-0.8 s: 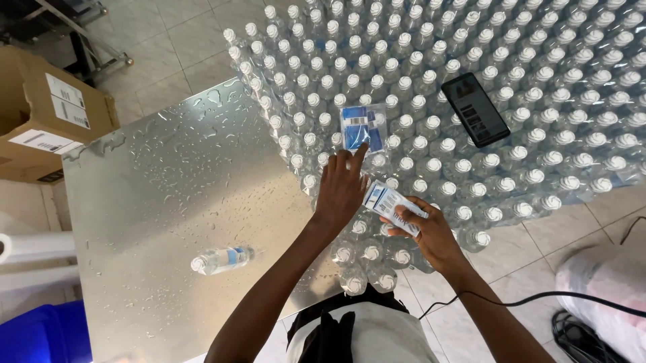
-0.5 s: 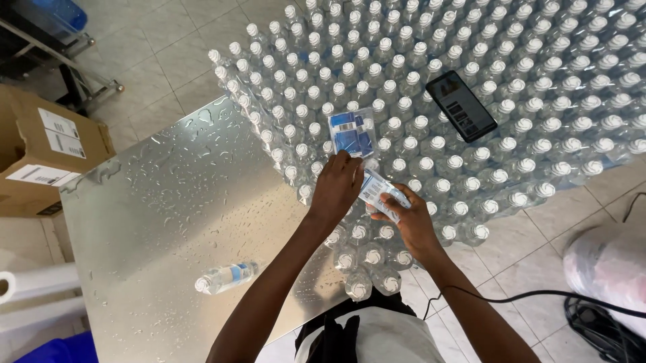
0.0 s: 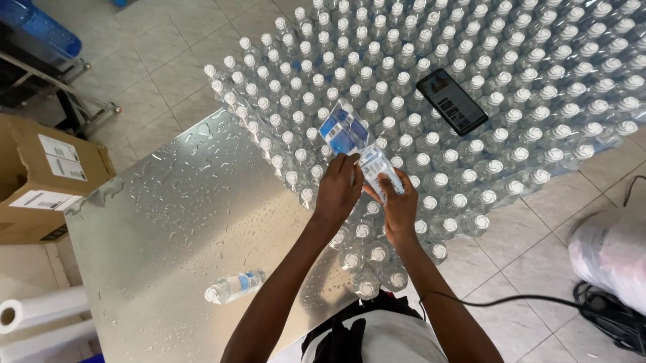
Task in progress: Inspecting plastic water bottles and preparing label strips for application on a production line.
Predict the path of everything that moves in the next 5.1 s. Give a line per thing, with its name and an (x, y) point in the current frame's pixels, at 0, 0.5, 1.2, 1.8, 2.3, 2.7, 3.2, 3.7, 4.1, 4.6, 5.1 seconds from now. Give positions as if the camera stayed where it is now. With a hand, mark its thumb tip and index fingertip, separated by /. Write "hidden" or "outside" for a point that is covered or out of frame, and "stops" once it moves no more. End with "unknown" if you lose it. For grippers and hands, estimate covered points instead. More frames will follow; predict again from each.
clear plastic packet of blue labels: (344, 130) (347, 140) (352, 150) (342, 159) (350, 163) (358, 162) (356, 217) (458, 303) (615, 353) outside outside
stack of white and blue label strips: (381, 172) (388, 169) (383, 172) (383, 166) (372, 172) (370, 165) (386, 222) (478, 307) (632, 357) outside outside
left hand: (356, 165)/(358, 156) (361, 176)/(368, 149) (371, 178)/(365, 144) (370, 192)/(361, 162) (339, 163)/(342, 141) (347, 178)/(346, 143) (341, 215)/(329, 188) (437, 301)/(445, 276) (602, 362)/(598, 322) outside outside
right hand: (382, 176)/(386, 169) (391, 172)/(398, 160) (378, 170)/(383, 158) (378, 172)/(377, 158) (377, 182)/(370, 172) (374, 172)/(367, 154) (388, 233)/(377, 207) (481, 315)/(481, 296) outside outside outside

